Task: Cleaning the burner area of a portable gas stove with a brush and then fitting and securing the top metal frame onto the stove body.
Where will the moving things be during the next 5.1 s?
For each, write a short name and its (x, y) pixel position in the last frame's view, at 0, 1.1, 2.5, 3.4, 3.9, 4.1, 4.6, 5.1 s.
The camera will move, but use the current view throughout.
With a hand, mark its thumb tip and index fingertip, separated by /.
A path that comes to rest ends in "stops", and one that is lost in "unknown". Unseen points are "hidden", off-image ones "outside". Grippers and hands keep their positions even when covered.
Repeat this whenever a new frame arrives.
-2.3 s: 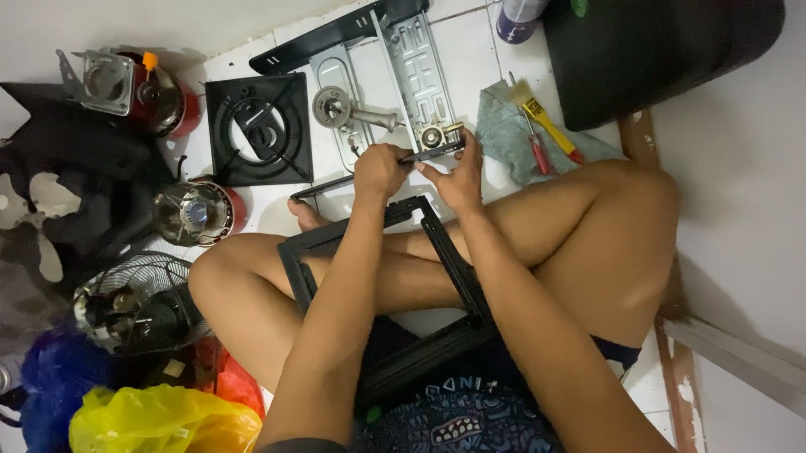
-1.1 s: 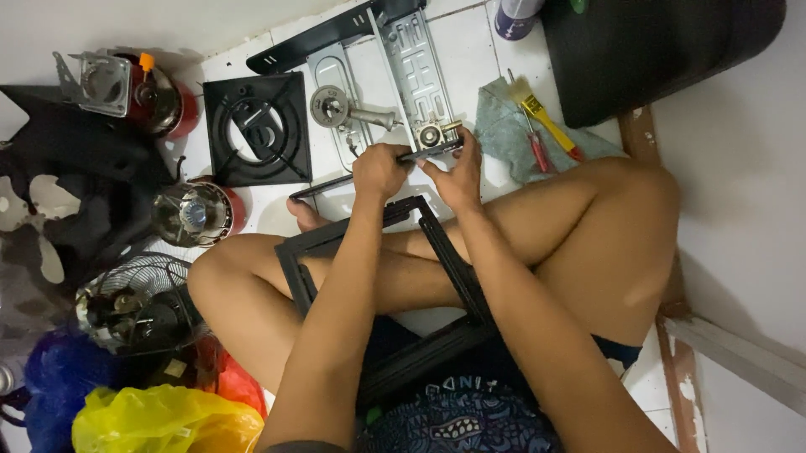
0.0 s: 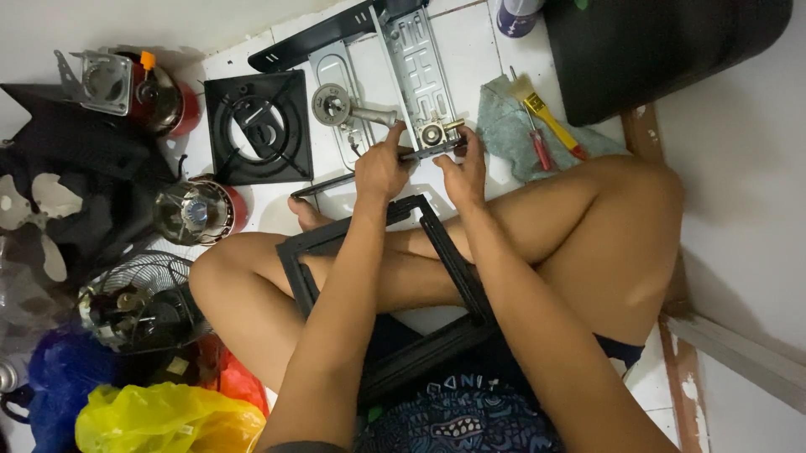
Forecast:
left hand: (407, 163)/(405, 127) (412, 164)/(403, 121) (313, 198)/(306, 190) (318, 190)/(310, 187) (322, 185)/(303, 184) (317, 180)/(312, 175) stops
right hand: (435, 158)/(459, 126) (434, 158)/(460, 127) (423, 162)/(471, 123) (422, 168)/(459, 131) (426, 168)/(463, 130) (424, 164)/(467, 128) (426, 158)/(470, 128) (424, 155)/(468, 125)

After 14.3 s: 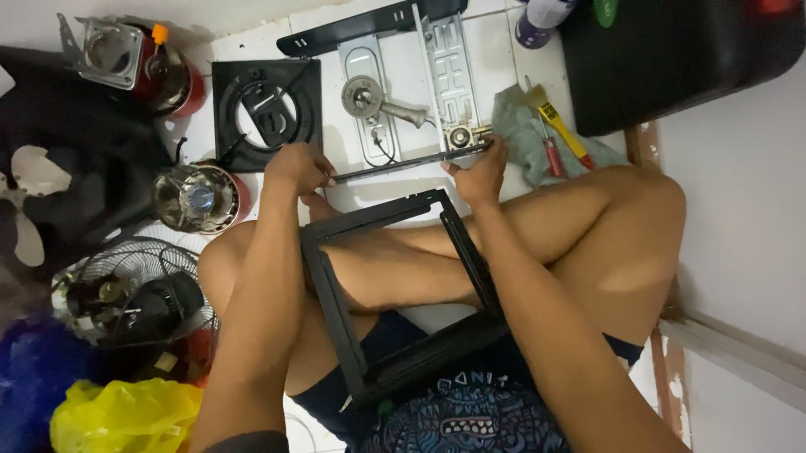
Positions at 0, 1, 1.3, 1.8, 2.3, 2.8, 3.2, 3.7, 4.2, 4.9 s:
left hand: (332, 178)/(322, 176) (331, 175)/(325, 170) (330, 175)/(330, 169) (329, 170)/(321, 172) (332, 175)/(331, 169) (331, 173)/(332, 164) (336, 174)/(332, 164) (338, 171)/(335, 160) (392, 143)/(391, 132) (420, 155)/(420, 146)
right hand: (441, 165)/(482, 137) (438, 160)/(482, 134) (442, 164)/(481, 136) (440, 166)/(481, 138) (440, 162)/(482, 135) (439, 162)/(481, 135) (441, 161)/(481, 136) (438, 165)/(484, 134) (454, 155)/(492, 130) (448, 152)/(478, 136)

